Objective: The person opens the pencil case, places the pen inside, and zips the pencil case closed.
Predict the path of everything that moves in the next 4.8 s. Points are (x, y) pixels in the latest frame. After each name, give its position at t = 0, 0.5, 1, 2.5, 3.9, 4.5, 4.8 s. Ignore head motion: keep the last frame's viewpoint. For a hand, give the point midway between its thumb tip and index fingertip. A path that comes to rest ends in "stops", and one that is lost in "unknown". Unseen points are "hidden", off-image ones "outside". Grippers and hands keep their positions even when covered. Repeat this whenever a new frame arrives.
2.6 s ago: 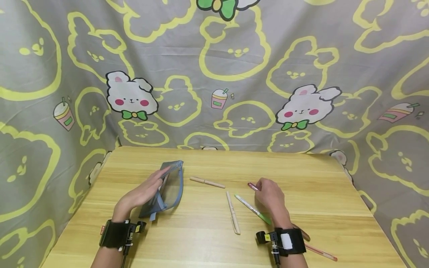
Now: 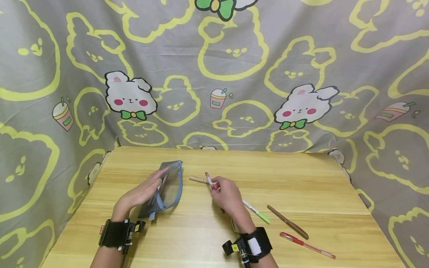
purple and white pen: (214, 188) (198, 189) (186, 189) (166, 185) stops
right hand: (215, 187) (200, 186) (188, 187) (211, 178) (270, 186) (282, 209) (287, 214)

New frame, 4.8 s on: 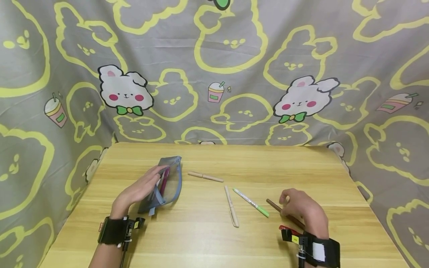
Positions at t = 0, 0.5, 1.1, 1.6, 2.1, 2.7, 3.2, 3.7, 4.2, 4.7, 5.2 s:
brown pen: (286, 214) (287, 211) (281, 201) (265, 194) (248, 186) (224, 185) (206, 188) (195, 186) (178, 183) (168, 186) (168, 186)
right hand: (287, 209) (291, 212) (284, 200) (267, 193) (252, 187) (227, 183) (211, 188) (198, 184) (183, 183) (180, 177) (193, 181)

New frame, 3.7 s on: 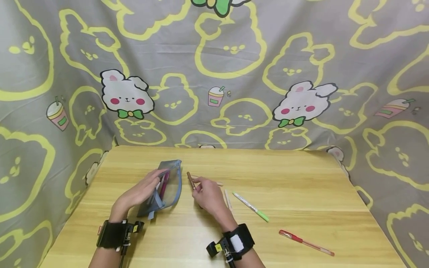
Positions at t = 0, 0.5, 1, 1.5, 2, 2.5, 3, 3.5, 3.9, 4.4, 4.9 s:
brown pen: (194, 189) (178, 186) (167, 189) stops
red gel pen: (306, 243) (306, 243) (306, 243) (306, 243) (306, 243) (306, 243) (306, 243) (306, 243) (306, 243) (290, 227) (288, 224)
right hand: (197, 188) (183, 186) (180, 180) (193, 185) (220, 188) (244, 195) (271, 205) (290, 226) (296, 233) (299, 235) (299, 231)

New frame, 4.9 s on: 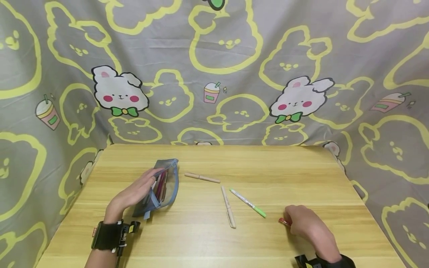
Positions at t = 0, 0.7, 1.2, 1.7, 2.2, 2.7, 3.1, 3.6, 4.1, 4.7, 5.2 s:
red gel pen: (286, 224) (281, 207) (270, 198) (247, 187) (226, 185) (211, 187) (204, 188) (189, 191) (180, 191) (166, 184) (161, 186)
right hand: (296, 227) (280, 205) (268, 192) (247, 182) (226, 179) (213, 182) (205, 184) (191, 187) (182, 186) (169, 182) (170, 180)

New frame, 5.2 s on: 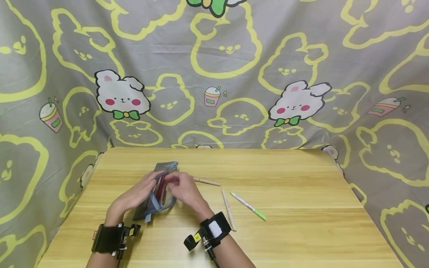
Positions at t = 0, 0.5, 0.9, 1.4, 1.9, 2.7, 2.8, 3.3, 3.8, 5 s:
beige pen: (204, 181) (204, 181) (204, 181) (200, 176) (200, 177) (197, 175) (197, 177) (188, 185) (180, 184) (160, 190)
right hand: (171, 182) (187, 181) (198, 179) (206, 181) (205, 182) (204, 180) (203, 182) (194, 187) (186, 188) (167, 185)

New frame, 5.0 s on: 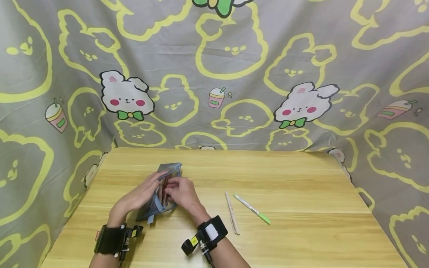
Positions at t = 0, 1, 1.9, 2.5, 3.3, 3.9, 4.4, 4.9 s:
white pen with green cap: (252, 209) (252, 209) (252, 209) (250, 206) (249, 203) (238, 190) (225, 189) (212, 189)
right hand: (170, 187) (209, 189) (242, 197) (255, 207) (253, 205) (241, 188) (227, 186) (216, 189)

